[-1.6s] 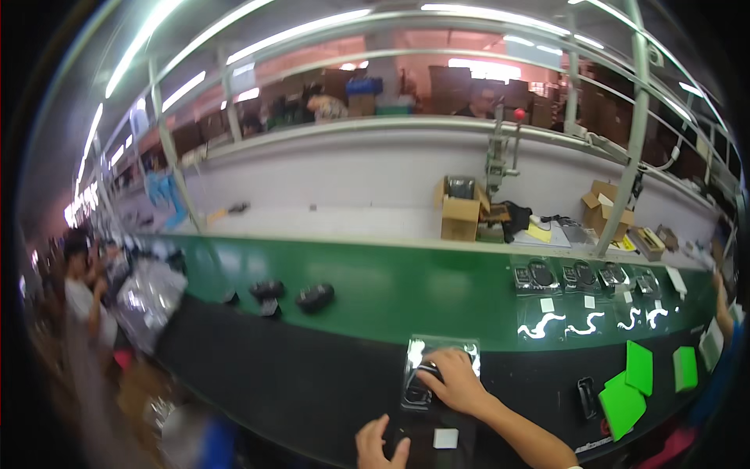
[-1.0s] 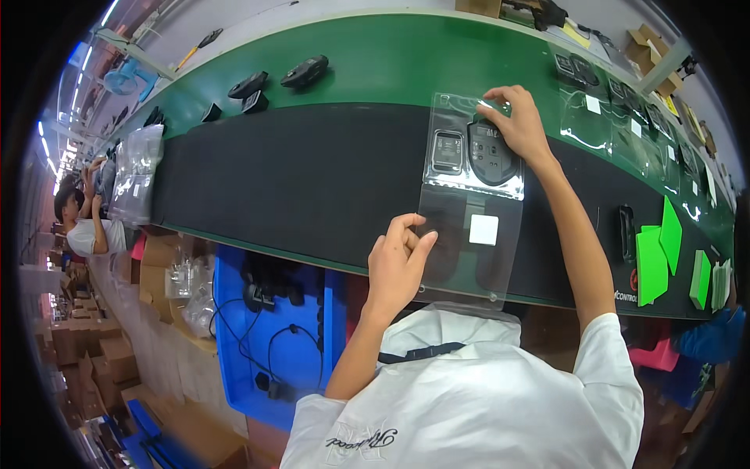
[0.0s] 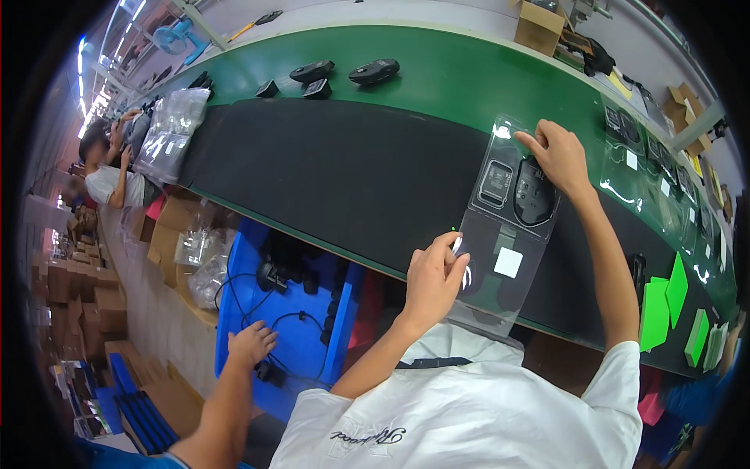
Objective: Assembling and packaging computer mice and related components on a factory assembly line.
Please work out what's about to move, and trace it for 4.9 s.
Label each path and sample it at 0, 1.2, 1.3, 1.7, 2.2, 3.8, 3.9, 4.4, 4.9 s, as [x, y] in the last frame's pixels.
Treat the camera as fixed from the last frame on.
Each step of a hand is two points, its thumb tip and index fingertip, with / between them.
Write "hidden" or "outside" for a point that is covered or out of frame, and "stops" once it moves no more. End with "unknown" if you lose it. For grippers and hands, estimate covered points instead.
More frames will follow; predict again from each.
clear blister pack with mouse and dock: [506, 223] [565, 183] [577, 179] [581, 151] [584, 124] [591, 127] stops
clear plastic blister tray: hidden [498, 227] [479, 209] [474, 201] [500, 207] stops
black computer mouse: [374, 73] [374, 73] [374, 73] [374, 73] [374, 73] [520, 176] [527, 173] stops
small black charging dock: [318, 89] [318, 89] [318, 89] [318, 89] [318, 89] hidden [352, 85] [459, 181] [492, 237]
tiny USB receiver: hidden hidden hidden hidden hidden hidden hidden [501, 184] [493, 216]
left hand: [465, 259]/[459, 238] [449, 265]/[448, 271] [437, 262]/[434, 272] [439, 261]/[432, 274] [460, 257]/[441, 261] [371, 96]/[349, 73] [372, 95]/[355, 75] [414, 140]/[468, 162] [452, 192]/[500, 213]
right hand: [520, 136]/[548, 149] [568, 85]/[584, 109] [574, 84]/[588, 105] [581, 110]/[587, 90] [561, 126]/[569, 100] [538, 194]/[536, 181] [540, 195]/[541, 186] [518, 209]/[514, 183] [492, 242]/[495, 219]

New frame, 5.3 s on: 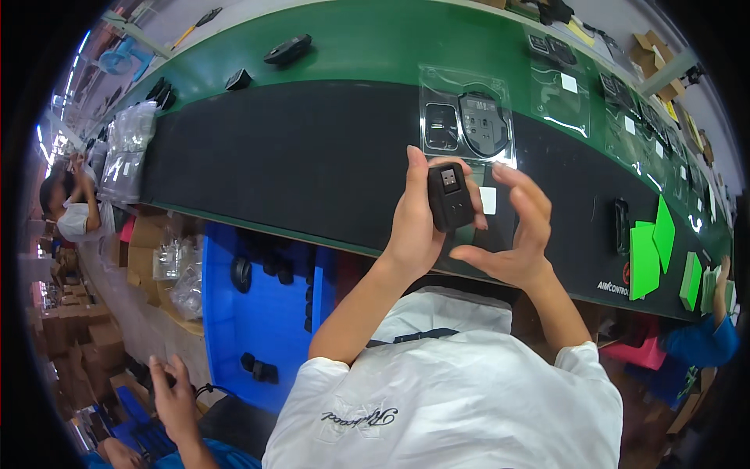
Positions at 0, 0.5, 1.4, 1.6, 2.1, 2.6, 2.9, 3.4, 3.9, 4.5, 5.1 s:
clear plastic blister tray: [469, 162] [466, 166] [475, 94] [499, 63] [513, 59] stops
black computer mouse: [483, 123] [481, 115] [488, 59] [505, 35] [519, 36] stops
black computer mouse: [287, 50] [287, 50] [287, 50] [287, 50] [287, 50] [287, 50] [287, 50] [287, 50] [287, 50] [330, 47] [435, 61]
small black charging dock: [450, 196] [440, 120] [461, 59] [480, 30] [493, 28] stops
stack of clear blister trays: [129, 152] [129, 152] [129, 152] [129, 152] [131, 160] [134, 155] [150, 156] [301, 141] [491, 176] [459, 161] [462, 173]
clear plastic blister tray: hidden hidden hidden hidden hidden hidden hidden hidden [486, 175] [455, 162] [462, 171]
left hand: [405, 151]/[474, 170] [431, 199]/[408, 166] [375, 70]/[372, 87] [216, 110]/[213, 109] [159, 163]/[152, 164] [151, 164]/[141, 166] [155, 179]/[155, 164] [333, 190]/[340, 164] [352, 58]/[321, 27] [326, 55]/[297, 40] [435, 98]/[386, 27]
right hand: [453, 247]/[487, 185] [444, 112]/[449, 76] [485, 127]/[476, 93] [494, 85]/[487, 59] [411, 186]/[409, 153] [414, 186]/[402, 153] [403, 186]/[387, 150] [382, 139]/[399, 111] [527, 170]/[537, 140] [496, 157]/[504, 133] [509, 156]/[527, 102]

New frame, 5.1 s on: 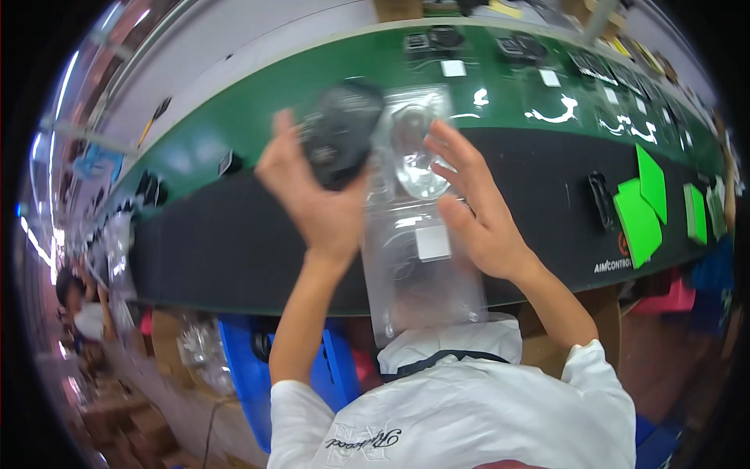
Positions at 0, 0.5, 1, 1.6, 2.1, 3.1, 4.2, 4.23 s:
black computer mouse: [342, 131] [420, 152] [423, 157] [423, 157] [423, 157] [432, 148] stops
small black charging dock: [230, 163] [230, 163] [245, 159] [379, 259] [386, 254] [381, 165] stops
left hand: [364, 156]/[291, 114] [405, 194]/[384, 137] [247, 160]/[227, 150] [328, 234]/[375, 212] [338, 247]/[364, 220] [313, 325]/[317, 332] [196, 356]/[215, 345] [192, 355]/[212, 340]
right hand: [442, 193]/[447, 126] [436, 166]/[442, 116] [470, 169]/[474, 162] [420, 258]/[412, 233] [387, 305]/[376, 243] [425, 136]/[418, 115] [479, 147]/[472, 135] [479, 146]/[472, 134]

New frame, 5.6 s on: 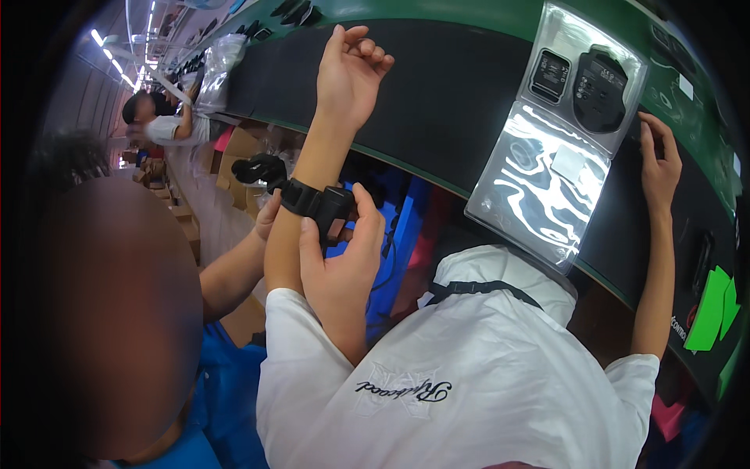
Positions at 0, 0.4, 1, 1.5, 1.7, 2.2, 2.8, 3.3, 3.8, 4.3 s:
left hand: [335, 29]/[363, 32] [320, 36]/[350, 38] [335, 48]/[362, 55] [344, 71]/[366, 78] [339, 76]/[360, 83] [357, 81]/[375, 87] [384, 84]/[404, 98] [471, 73]/[482, 85] [502, 65]/[525, 60] [519, 83]/[529, 72]
right hand: [644, 129]/[641, 115] [643, 129]/[640, 116] [644, 127]/[640, 114] [643, 131]/[639, 118] [643, 128]/[640, 114] [642, 128]/[637, 116] [640, 129]/[636, 118] [644, 128]/[641, 116] [635, 79]/[647, 54] [621, 65]/[637, 59]

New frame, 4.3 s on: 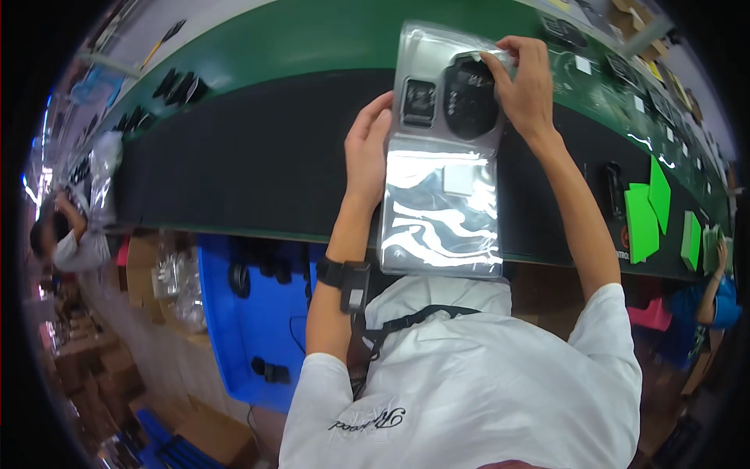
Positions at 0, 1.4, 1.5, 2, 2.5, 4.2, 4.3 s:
black computer mouse: [471, 96] [510, 98] [505, 99] [570, 62] [542, 28] [573, 34] [573, 34]
small black charging dock: [418, 103] [456, 104] [449, 106] [530, 55] [512, 25] [546, 22] [546, 22]
stack of clear blister trays: [445, 158] [467, 157] [462, 157] [465, 155] [456, 164] [441, 150] [444, 148]
clear plastic blister tray: [448, 147] [486, 142] [481, 143] [557, 110] [529, 55] [567, 53] [567, 53]
left hand: [387, 111]/[394, 96] [412, 117]/[401, 97] [416, 124]/[400, 94] [427, 131]/[394, 88] [406, 124]/[394, 95] [404, 100]/[388, 86] [404, 100]/[388, 85]
right hand: [486, 55]/[502, 43] [520, 32]/[530, 41] [520, 31]/[529, 41] [571, 16]/[566, 20] outside [680, 184]/[658, 151] [677, 195]/[648, 167]

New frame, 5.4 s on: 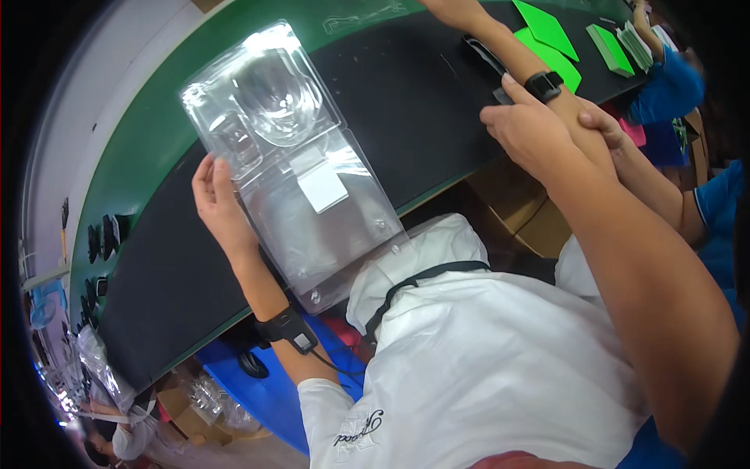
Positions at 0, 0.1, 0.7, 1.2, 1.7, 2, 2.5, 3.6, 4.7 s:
left hand: [219, 161]/[216, 154] [217, 163]/[214, 156] [215, 164]/[214, 158] [215, 164]/[216, 157] [217, 160]/[217, 155] [214, 170]/[212, 165] [245, 149]/[235, 147] [234, 164]/[222, 156] [237, 165]/[222, 158]
right hand: [527, 86]/[516, 105] [522, 89]/[513, 109] [574, 117]/[522, 100] [576, 128]/[545, 100] [590, 93]/[560, 91] [555, 103]/[533, 112] [421, 25]/[407, 29] [475, 49]/[442, 55] [527, 56]/[491, 68]

